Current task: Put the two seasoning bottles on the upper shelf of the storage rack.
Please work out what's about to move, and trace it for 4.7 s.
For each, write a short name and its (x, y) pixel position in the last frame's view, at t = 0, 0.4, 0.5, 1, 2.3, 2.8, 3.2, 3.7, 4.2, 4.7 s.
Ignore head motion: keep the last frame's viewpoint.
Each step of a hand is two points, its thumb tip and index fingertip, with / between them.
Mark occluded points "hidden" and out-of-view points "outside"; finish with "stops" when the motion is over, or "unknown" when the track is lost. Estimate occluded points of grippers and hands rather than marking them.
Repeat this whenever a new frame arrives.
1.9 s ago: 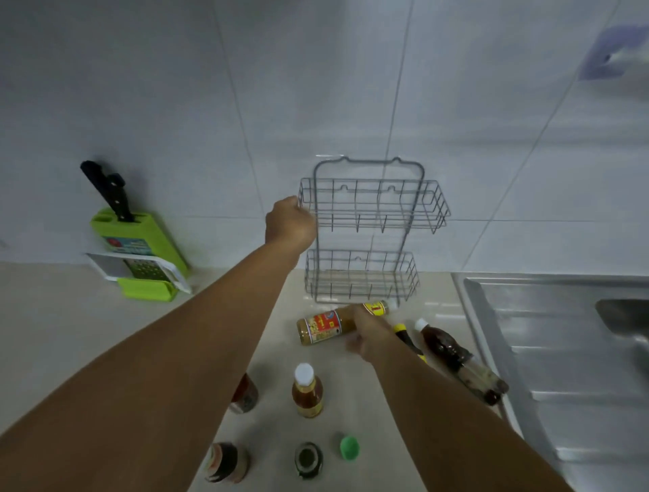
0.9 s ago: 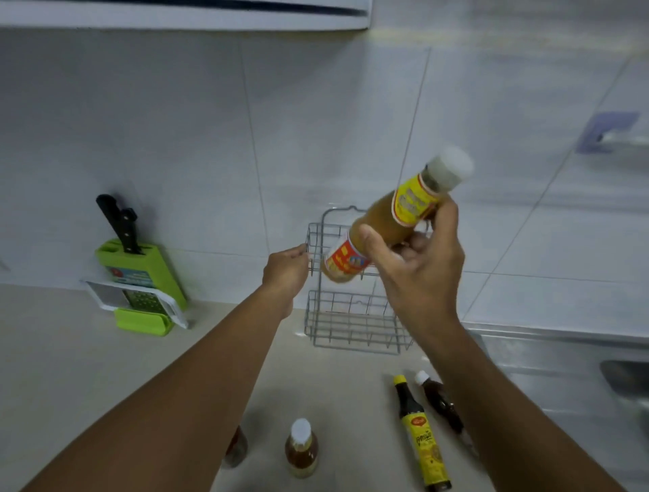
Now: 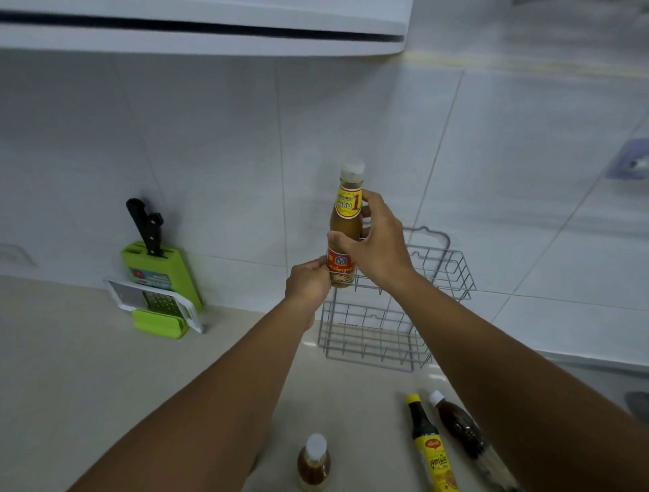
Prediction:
Maggi sauce bottle with yellow cap: (432, 448) (432, 448) (432, 448) (432, 448) (434, 217) (403, 240) (396, 250) (384, 248) (376, 244) (376, 244)
dark fish sauce bottle with white cap: (473, 442) (473, 442) (473, 442) (473, 442) (486, 221) (429, 247) (420, 248) (411, 247) (411, 246) (402, 253)
left hand: (325, 263)/(330, 257) (319, 279)/(328, 285) (328, 294)/(331, 299) (430, 393)/(425, 395) (458, 227)/(428, 180) (412, 252)/(399, 223) (407, 226)/(392, 229) (394, 223)/(380, 220) (374, 241)/(358, 239) (177, 428)/(210, 404)
right hand: (330, 233)/(356, 195) (333, 250)/(356, 214) (341, 255)/(364, 215) (476, 377)/(463, 370) (473, 235)/(496, 206) (423, 260)/(434, 232) (415, 260)/(422, 228) (407, 259)/(412, 231) (406, 265)/(415, 240) (222, 423)/(219, 371)

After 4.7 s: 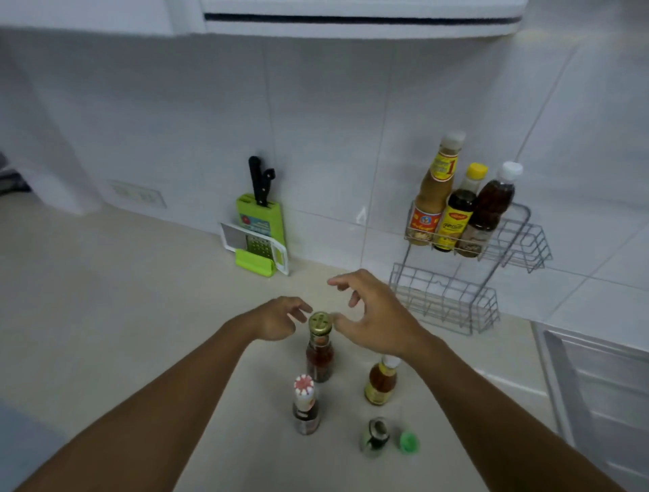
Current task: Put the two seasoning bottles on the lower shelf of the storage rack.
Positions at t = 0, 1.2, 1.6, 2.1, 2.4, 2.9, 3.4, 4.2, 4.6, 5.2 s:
ketchup bottle with gold cap: (319, 352) (358, 271) (380, 308) (448, 257) (440, 263) (433, 274) (415, 274) (404, 275) (408, 270) (408, 270)
small chili sauce bottle with white cap and yellow label: (382, 379) (382, 379) (382, 379) (382, 379) (382, 379) (382, 379) (382, 379) (382, 379) (382, 379) (406, 340)
left hand: (282, 329)/(305, 318) (373, 288)/(361, 282) (412, 317)/(412, 315) (470, 276)/(455, 261) (459, 290)/(428, 246) (380, 294)/(379, 277) (392, 295)/(395, 300) (386, 296)/(385, 292) (368, 312)/(378, 303) (428, 382)/(424, 339)
right hand: (333, 315)/(330, 281) (401, 202)/(384, 218) (434, 213)/(407, 202) (480, 194)/(487, 182) (439, 252)/(441, 250) (432, 280)/(443, 264) (413, 276)/(422, 268) (400, 269)/(410, 262) (394, 287)/(397, 282) (428, 329)/(427, 316)

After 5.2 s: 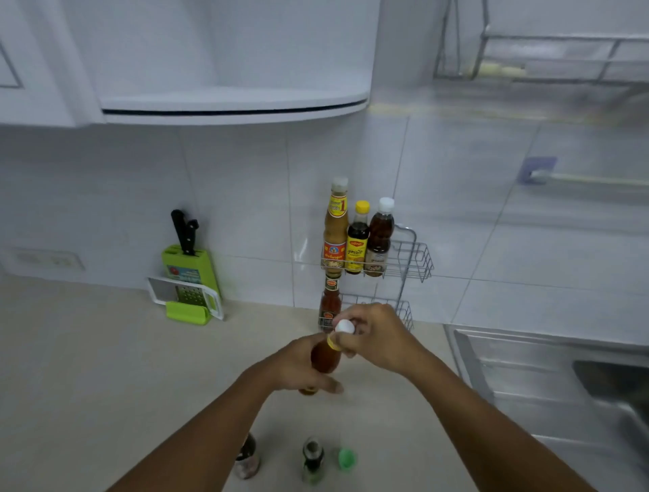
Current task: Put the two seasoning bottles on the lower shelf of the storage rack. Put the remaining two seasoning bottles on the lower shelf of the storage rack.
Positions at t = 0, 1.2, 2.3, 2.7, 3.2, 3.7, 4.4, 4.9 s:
small chili sauce bottle with white cap and yellow label: (326, 356) (368, 304) (360, 303) (353, 307) stops
small dark sauce bottle with green label: (313, 460) (313, 460) (313, 460) (313, 460) (313, 460) (313, 460) (311, 460) (330, 425)
green bottle cap: (346, 459) (346, 459) (346, 459) (346, 459) (346, 459) (346, 459) (350, 466) (349, 404)
left hand: (343, 388)/(341, 352) (373, 325)/(366, 295) (325, 320)/(331, 305) (320, 324)/(327, 307) (317, 321)/(313, 309) (313, 339)/(318, 319) (328, 485)/(320, 453) (339, 444)/(339, 433)
right hand: (335, 340)/(335, 329) (389, 277)/(390, 289) (353, 298)/(361, 293) (345, 301)/(355, 296) (346, 308)/(353, 289) (372, 327)/(374, 303) (348, 475)/(341, 455) (356, 412)/(339, 391)

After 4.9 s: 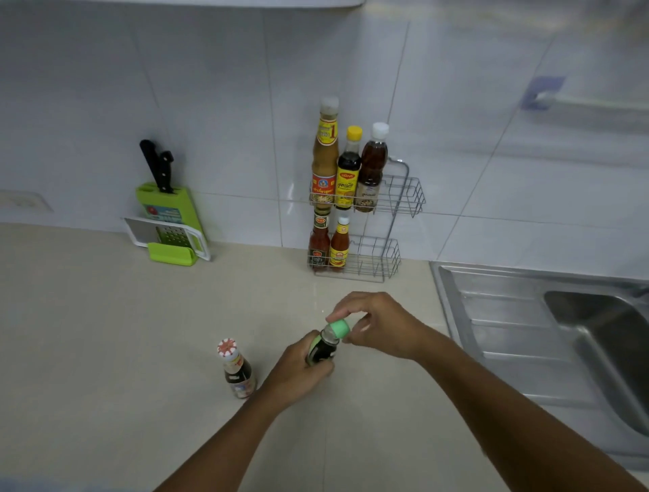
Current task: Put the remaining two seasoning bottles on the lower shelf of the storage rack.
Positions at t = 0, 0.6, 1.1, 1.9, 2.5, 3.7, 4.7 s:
small dark sauce bottle with green label: (321, 348) (329, 336) (339, 335) (357, 256) (362, 239) (354, 251) (354, 251)
green bottle cap: (340, 329) (353, 316) (364, 277) (376, 236) (370, 229) (358, 236) (358, 236)
oyster sauce bottle with red-and-white cap: (237, 371) (237, 371) (237, 371) (237, 371) (237, 371) (237, 371) (281, 302)
left hand: (330, 364)/(330, 355) (344, 347)/(338, 344) (361, 343)/(357, 341) (357, 285)/(343, 247) (314, 261)/(305, 240) (213, 319)/(241, 302) (289, 334)/(284, 313)
right hand: (346, 336)/(330, 318) (337, 297)/(356, 308) (353, 268)/(332, 270) (353, 249)/(353, 247) (358, 240)/(365, 235) (331, 277)/(330, 257) (278, 264)/(297, 274)

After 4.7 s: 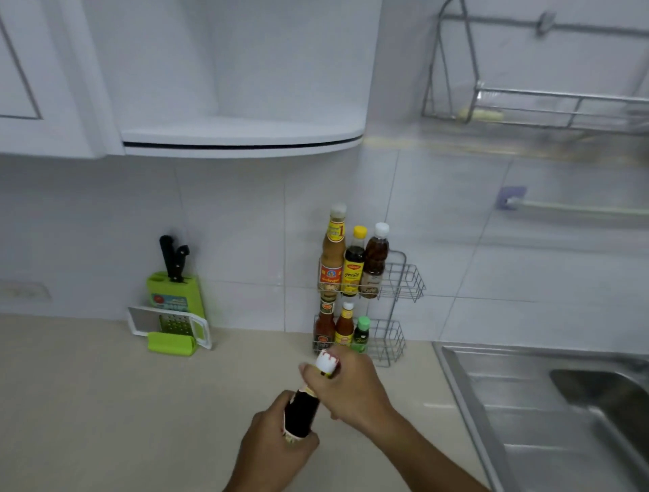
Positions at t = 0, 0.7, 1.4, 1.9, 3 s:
oyster sauce bottle with red-and-white cap: (305, 404) (323, 412) (362, 365) (406, 320) (379, 329)
left hand: (312, 440)/(305, 415) (332, 444)/(338, 422) (360, 388)/(345, 350) (333, 362)/(324, 340) (325, 354)/(318, 330)
right hand: (303, 363)/(319, 372) (348, 339)/(340, 351) (341, 353)/(344, 363) (399, 320)/(406, 317) (380, 337)/(383, 325)

